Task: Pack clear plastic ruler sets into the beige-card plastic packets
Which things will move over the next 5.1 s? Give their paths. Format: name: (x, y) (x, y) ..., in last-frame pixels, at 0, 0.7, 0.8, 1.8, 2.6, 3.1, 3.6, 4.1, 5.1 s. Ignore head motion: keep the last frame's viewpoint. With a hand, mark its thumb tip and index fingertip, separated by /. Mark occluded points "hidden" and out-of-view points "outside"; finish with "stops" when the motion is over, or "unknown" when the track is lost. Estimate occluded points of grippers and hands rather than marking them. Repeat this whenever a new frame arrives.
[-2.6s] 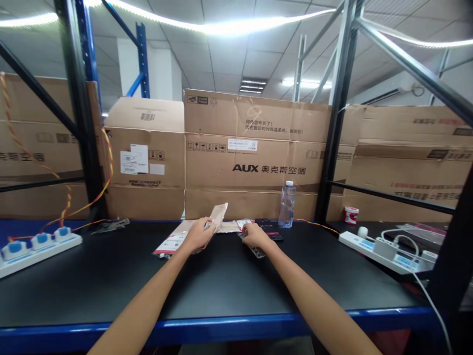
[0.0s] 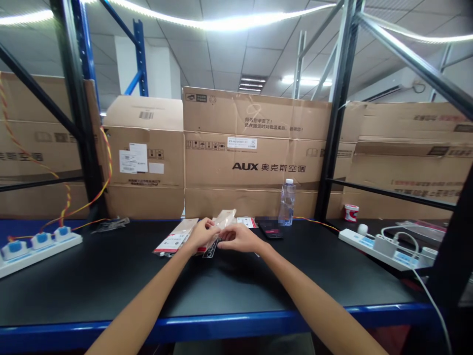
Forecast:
beige-card plastic packet with red-white label: (216, 229) (216, 227) (217, 228) (222, 233) (212, 222) (223, 220) (232, 221) stops
beige-card plastic packet with red-white label: (176, 237) (176, 237) (176, 237) (176, 237) (176, 237) (176, 237) (176, 237) (176, 237) (189, 227)
clear plastic stencil ruler: (212, 247) (219, 237) (219, 237) hidden hidden (250, 244) stops
left hand: (218, 229)/(215, 226) (218, 226)/(214, 225) (219, 226)/(216, 227) (221, 227)/(220, 229) (200, 221)/(200, 220) (216, 232)/(219, 225) (215, 242)/(218, 235) (207, 235)/(207, 227) (193, 221)/(192, 217)
right hand: (218, 247)/(219, 242) (216, 246)/(218, 236) (214, 246)/(218, 237) (224, 230)/(227, 217) (215, 240)/(211, 232) unknown

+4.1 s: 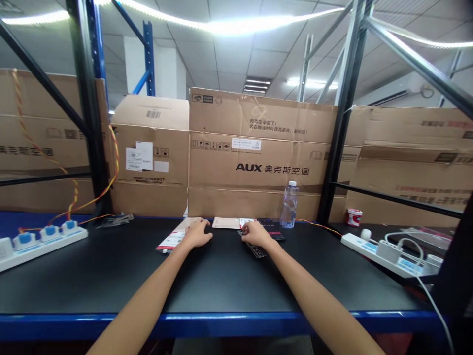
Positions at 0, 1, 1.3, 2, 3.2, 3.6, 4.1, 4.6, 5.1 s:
beige-card plastic packet with red-white label: (178, 235) (193, 225) (195, 225) (200, 234) (207, 240) (207, 240) (210, 236) stops
left hand: (209, 234)/(209, 226) (195, 219)/(195, 215) (198, 221)/(198, 217) (207, 231)/(209, 227) (211, 237)/(217, 229) (217, 241)/(217, 236) (220, 249)/(217, 241) (214, 237)/(210, 234) (211, 238)/(205, 236)
right hand: (245, 239)/(242, 233) (246, 234)/(240, 230) (246, 231)/(241, 229) (242, 237)/(235, 231) (240, 245)/(235, 241) (238, 246)/(236, 241) (239, 228)/(236, 227) (235, 244)/(234, 248) (236, 243)/(233, 247)

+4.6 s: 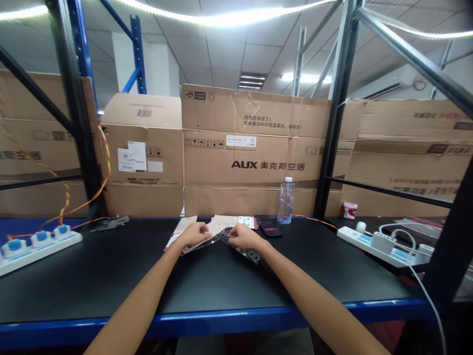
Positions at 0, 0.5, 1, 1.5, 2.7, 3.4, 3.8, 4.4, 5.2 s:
beige-card plastic packet with red-white label: (204, 237) (202, 234) (203, 232) (204, 232) (202, 241) (203, 243) (201, 244) (202, 243) (209, 246)
clear plastic stencil ruler: (242, 248) (244, 248) (243, 249) (242, 247) (220, 236) (220, 236) hidden hidden (247, 255)
left hand: (211, 236)/(207, 233) (208, 237)/(202, 236) (204, 231)/(201, 234) (204, 226)/(203, 230) (211, 228)/(212, 233) (211, 227)/(211, 232) (211, 228)/(211, 232) (212, 227)/(212, 230) (219, 243)/(216, 243)
right hand: (232, 242)/(231, 246) (233, 241)/(230, 245) (230, 243)/(229, 245) (223, 238)/(221, 233) (210, 246)/(215, 236) (210, 243)/(215, 238) (207, 249)/(208, 246) (214, 248)/(208, 246) (236, 248)/(231, 243)

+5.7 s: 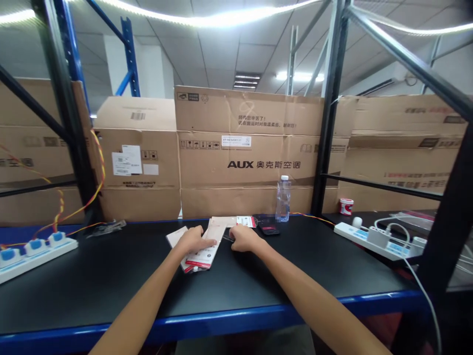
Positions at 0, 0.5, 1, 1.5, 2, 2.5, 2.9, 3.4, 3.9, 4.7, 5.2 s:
beige-card plastic packet with red-white label: (208, 244) (206, 240) (213, 238) (216, 238) (204, 221) (204, 219) (225, 218) (226, 221) stops
beige-card plastic packet with red-white label: (183, 247) (183, 247) (183, 247) (183, 247) (183, 247) (183, 247) (183, 247) (183, 247) (183, 247) (199, 266) (218, 259)
clear plastic stencil ruler: (231, 240) (231, 241) (243, 254) (245, 257) (231, 245) (204, 240) (200, 236) (202, 236) (216, 228) (214, 232) (218, 231)
left hand: (216, 241)/(205, 236) (213, 236)/(208, 229) (222, 232)/(219, 230) (223, 226)/(222, 229) (210, 214)/(209, 216) (209, 215)/(205, 219) (206, 214)/(202, 222) (207, 217)/(203, 221) (212, 226)/(206, 217) (210, 247)/(213, 241) (217, 248)/(211, 242)
right hand: (237, 246)/(232, 242) (234, 233)/(228, 234) (232, 230)/(224, 232) (232, 226)/(224, 225) (218, 233)/(218, 229) unknown

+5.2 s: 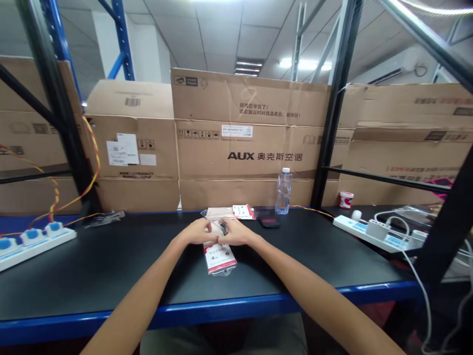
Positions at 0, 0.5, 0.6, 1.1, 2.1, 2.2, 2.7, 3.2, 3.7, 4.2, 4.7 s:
beige-card plastic packet with red-white label: (218, 250) (223, 246) (220, 241) (222, 242) (220, 246) (221, 245) (222, 246) (220, 238) (213, 230) (217, 221) (216, 219)
clear plastic stencil ruler: (217, 223) (223, 222) (221, 213) (226, 210) (236, 207) (237, 205) (234, 204) (224, 204) (214, 200) (213, 202) (207, 205)
left hand: (216, 239)/(211, 233) (222, 235)/(226, 231) (220, 234)/(227, 231) (222, 240)/(227, 238) (230, 252)/(226, 235) (231, 251)/(225, 235) (233, 251)/(226, 234) (229, 232)/(221, 228) (225, 224)/(219, 213) (213, 206)/(209, 190) (207, 206)/(200, 196)
right hand: (219, 243)/(219, 227) (230, 231)/(226, 224) (231, 228)/(226, 219) (228, 227)/(230, 215) (230, 211)/(233, 208) (233, 209)/(235, 207) (229, 201)/(234, 207) (224, 212)/(229, 215) (225, 218)/(222, 217) (229, 218)/(223, 216) (229, 219)/(225, 217)

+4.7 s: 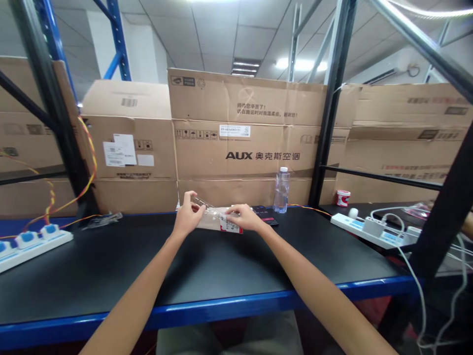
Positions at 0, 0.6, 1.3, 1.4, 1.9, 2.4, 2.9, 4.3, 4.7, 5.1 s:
beige-card plastic packet with red-white label: (214, 219) (220, 216) (224, 214) (224, 215) (217, 226) (216, 224) (218, 226) (219, 227) (220, 227) (225, 229)
clear plastic stencil ruler: (205, 205) (201, 208) (197, 205) (197, 205) (211, 217) (213, 217) (215, 220) hidden hidden hidden
left hand: (205, 206)/(198, 196) (199, 206)/(192, 203) (187, 201)/(178, 201) (188, 202)/(179, 201) (200, 215)/(192, 212) (206, 212)/(202, 211) (209, 220)/(206, 221) (216, 221)/(211, 222) (217, 228)/(209, 223) (218, 226)/(211, 224)
right hand: (228, 218)/(224, 216) (229, 218)/(226, 220) (238, 215)/(234, 215) (239, 215)/(235, 215) (235, 222)/(236, 215) (233, 222)/(228, 216) (232, 223)/(228, 217) (231, 212)/(226, 214) (232, 216)/(227, 219) (228, 224)/(227, 224)

